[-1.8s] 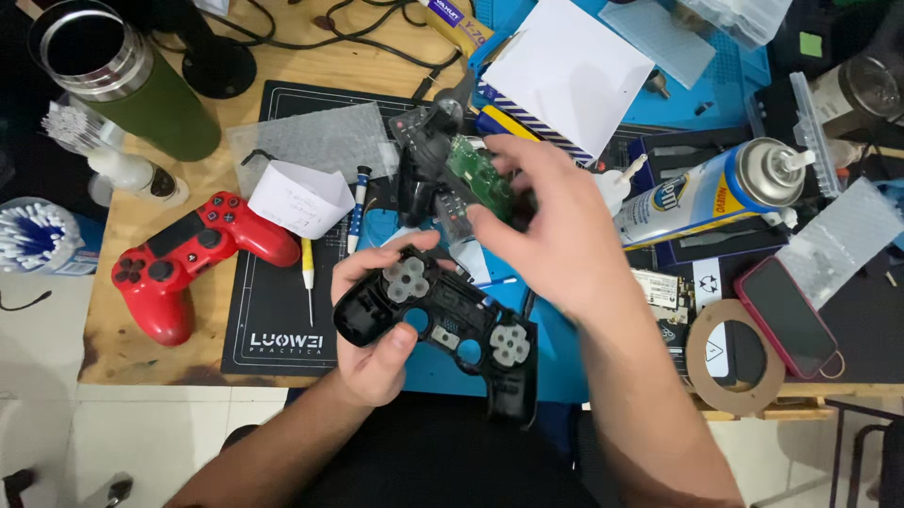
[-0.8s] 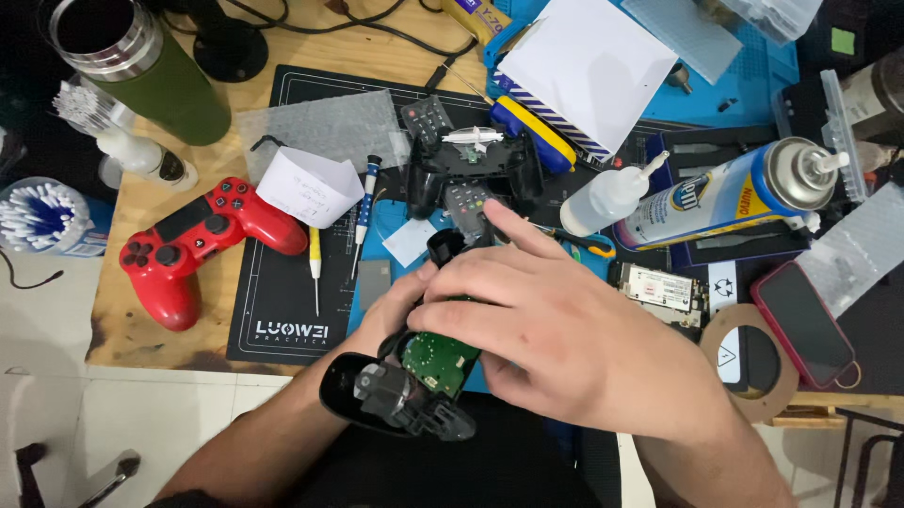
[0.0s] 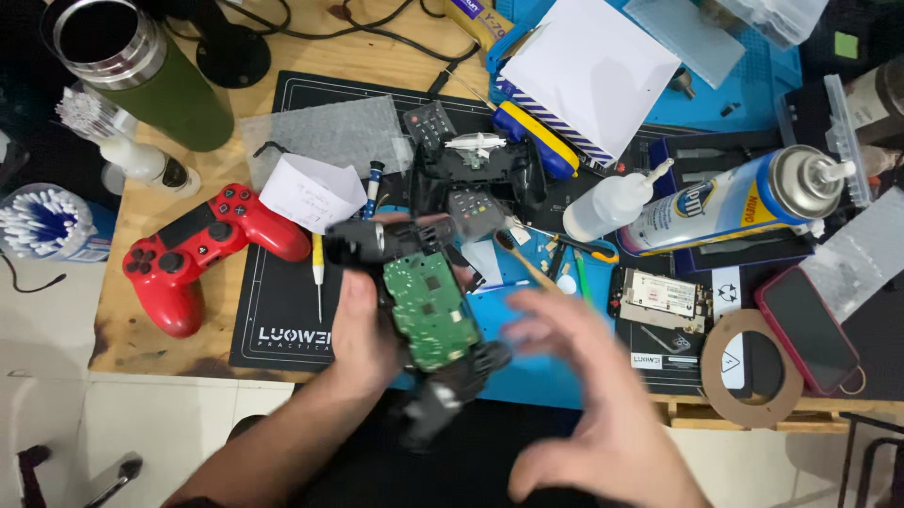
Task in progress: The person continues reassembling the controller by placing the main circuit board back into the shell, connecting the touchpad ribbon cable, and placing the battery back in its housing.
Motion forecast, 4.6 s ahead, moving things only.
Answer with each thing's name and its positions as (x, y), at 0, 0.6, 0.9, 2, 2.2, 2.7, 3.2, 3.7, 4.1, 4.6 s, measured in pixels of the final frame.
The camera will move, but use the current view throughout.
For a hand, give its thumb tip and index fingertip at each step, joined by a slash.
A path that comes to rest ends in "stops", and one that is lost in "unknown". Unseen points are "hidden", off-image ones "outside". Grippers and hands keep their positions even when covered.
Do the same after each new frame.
black controller front shell: (403, 322) (510, 302) (516, 304) (512, 310) (508, 316) (504, 318) (501, 308) stops
green circuit board assembly with rumble motors: (429, 309) (517, 319) (521, 318) (516, 324) (511, 331) (511, 333) (507, 323) (517, 331) stops
left hand: (361, 281)/(403, 225) (480, 360)/(445, 247) (493, 351)/(460, 258) (493, 365)/(462, 273) (490, 370)/(458, 284) (490, 370)/(464, 284) (483, 364)/(459, 271) (492, 376)/(469, 282) (494, 380)/(470, 294) (490, 378)/(464, 293)
right hand: (511, 485)/(518, 297) (547, 386)/(578, 270) (553, 382)/(583, 264) (549, 364)/(585, 266) (542, 387)/(580, 278) (553, 339)/(545, 298) (523, 355)/(541, 290) (530, 356)/(555, 305) (532, 359)/(558, 310) (526, 356)/(540, 294)

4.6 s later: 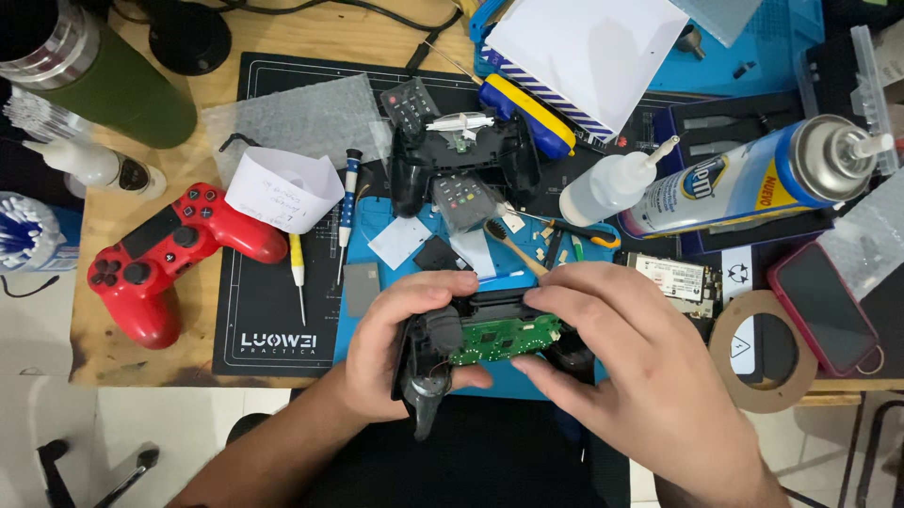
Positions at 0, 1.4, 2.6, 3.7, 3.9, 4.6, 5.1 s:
black controller front shell: (492, 310) (491, 311) (487, 314) (457, 272) (459, 275) (481, 305) (483, 312)
green circuit board assembly with rumble motors: (506, 339) (510, 337) (534, 401) (505, 355) (500, 349) stops
left hand: (478, 385)/(446, 297) (486, 379)/(456, 292) (477, 369)/(437, 285) (445, 315)/(395, 232) (446, 321)/(398, 232) (470, 352)/(432, 259) (475, 364)/(443, 268)
right hand: (516, 361)/(529, 296) (521, 349)/(550, 305) (534, 408)/(565, 357) (523, 383)/(530, 327) (518, 374)/(520, 317) (561, 343)/(566, 283) (507, 288)/(502, 275)

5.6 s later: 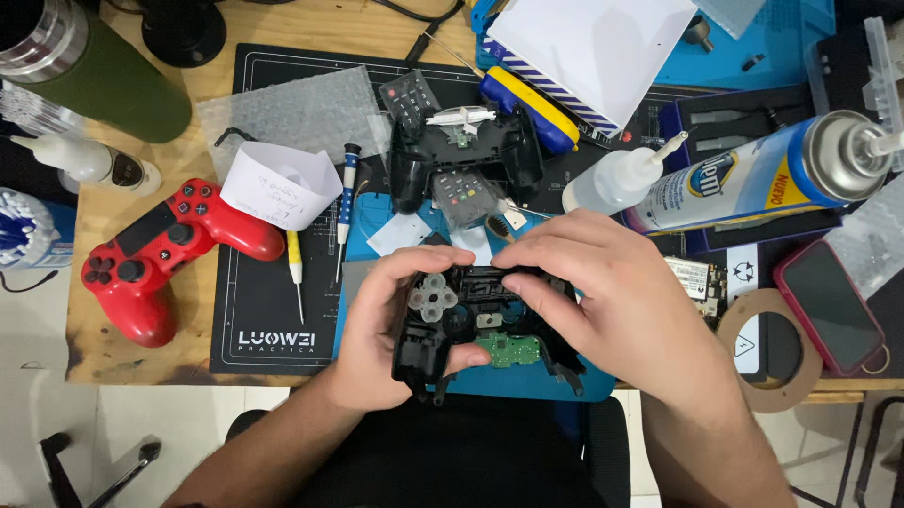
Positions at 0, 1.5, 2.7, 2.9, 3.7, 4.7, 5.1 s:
left hand: (479, 356)/(447, 267) (471, 342)/(433, 258) (472, 358)/(428, 264) (471, 359)/(428, 263) (473, 357)/(430, 262) (473, 368)/(438, 270) (473, 389)/(444, 294)
right hand: (507, 283)/(496, 267) (519, 316)/(517, 294) (506, 311)/(514, 298) (505, 310)/(511, 294) (503, 300)/(516, 304) (504, 311)/(504, 307) (501, 321)/(497, 273)

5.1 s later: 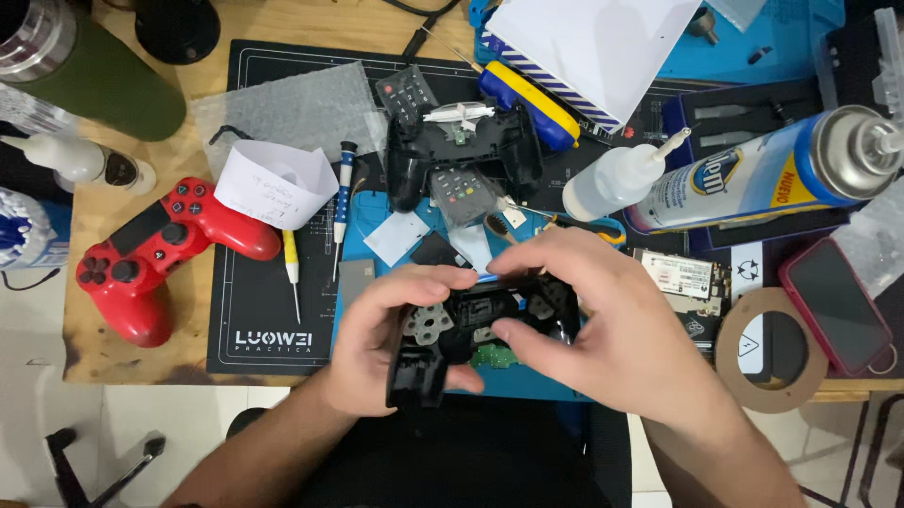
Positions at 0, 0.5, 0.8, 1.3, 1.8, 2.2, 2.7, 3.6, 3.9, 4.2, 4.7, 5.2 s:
black controller front shell: (483, 319) (480, 319) (480, 314) (477, 314) (474, 301) (466, 286) (484, 312) (476, 308) (445, 279) (456, 278) (456, 273) (474, 292)
green circuit board assembly with rumble motors: (500, 350) (500, 350) (500, 350) (500, 350) (500, 350) (500, 350) (500, 350) (500, 350) (500, 350) (497, 345) (510, 386) (537, 351)
left hand: (470, 392)/(440, 295) (471, 386)/(438, 285) (471, 380)/(433, 280) (470, 376)/(429, 277) (463, 359)/(415, 257) (454, 335)/(405, 242) (472, 361)/(434, 265) (467, 361)/(430, 262) (426, 325)/(378, 234) (436, 327)/(387, 223) (440, 323)/(383, 220) (446, 327)/(424, 248)
right hand: (499, 322)/(495, 274) (489, 330)/(487, 254) (516, 300)/(520, 278) (516, 297)/(516, 297) (624, 335)/(633, 342) (556, 382)/(571, 365) (519, 301)/(522, 282) (541, 300)/(550, 290) (570, 359)/(576, 328) (504, 378)/(503, 305) (524, 407)/(504, 346) (558, 350)/(555, 273)

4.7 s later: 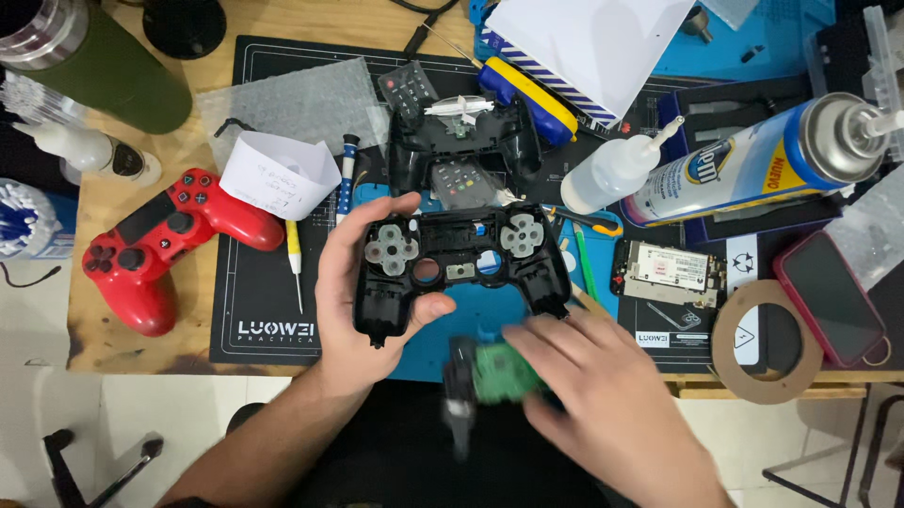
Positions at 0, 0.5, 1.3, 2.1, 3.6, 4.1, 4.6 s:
black controller front shell: (459, 258) (477, 276) (481, 280) (489, 281) (508, 270) (505, 279) (491, 282)
green circuit board assembly with rumble motors: (511, 371) (538, 323) (499, 303) (505, 298) (515, 282) (514, 295) (492, 293)
left hand: (443, 306)/(388, 206) (449, 310)/(427, 234) (472, 342)/(435, 240) (472, 339)/(437, 244) (489, 331)/(451, 232) (489, 351)/(446, 258) (479, 365)/(462, 252)
right hand: (525, 396)/(505, 334) (559, 331)/(555, 253) (516, 332)/(518, 225) (512, 329)/(519, 227) (528, 322)/(578, 229) (532, 324)/(575, 240) (511, 320)/(539, 256)

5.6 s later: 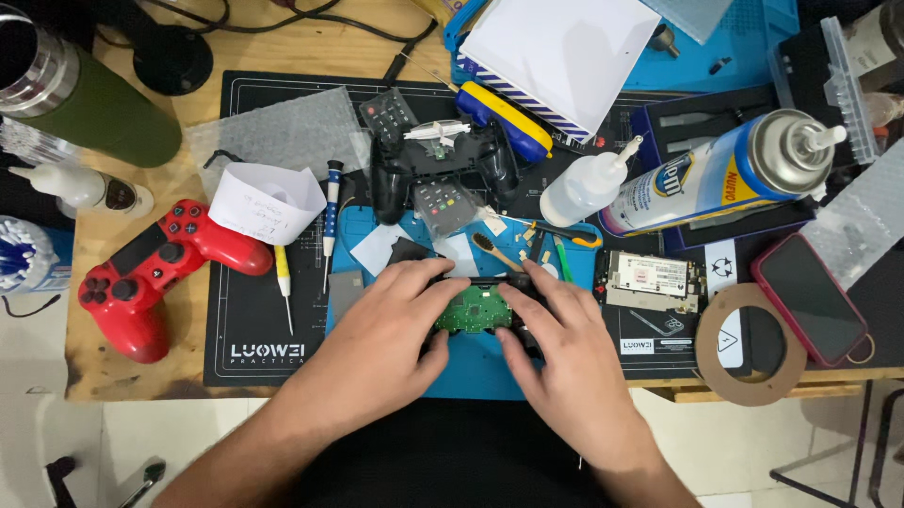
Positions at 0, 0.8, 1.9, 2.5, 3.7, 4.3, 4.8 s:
left hand: (440, 332)/(467, 283) (464, 325)/(462, 290) (476, 324)/(475, 272) (475, 322)/(486, 252) (458, 327)/(478, 244) (470, 334)/(472, 252) (477, 325)/(471, 254)
right hand: (499, 333)/(501, 288) (507, 326)/(517, 273) (491, 308)/(518, 267) (502, 310)/(517, 260) (493, 307)/(519, 251) (512, 308)/(520, 263) (490, 313)/(512, 265)

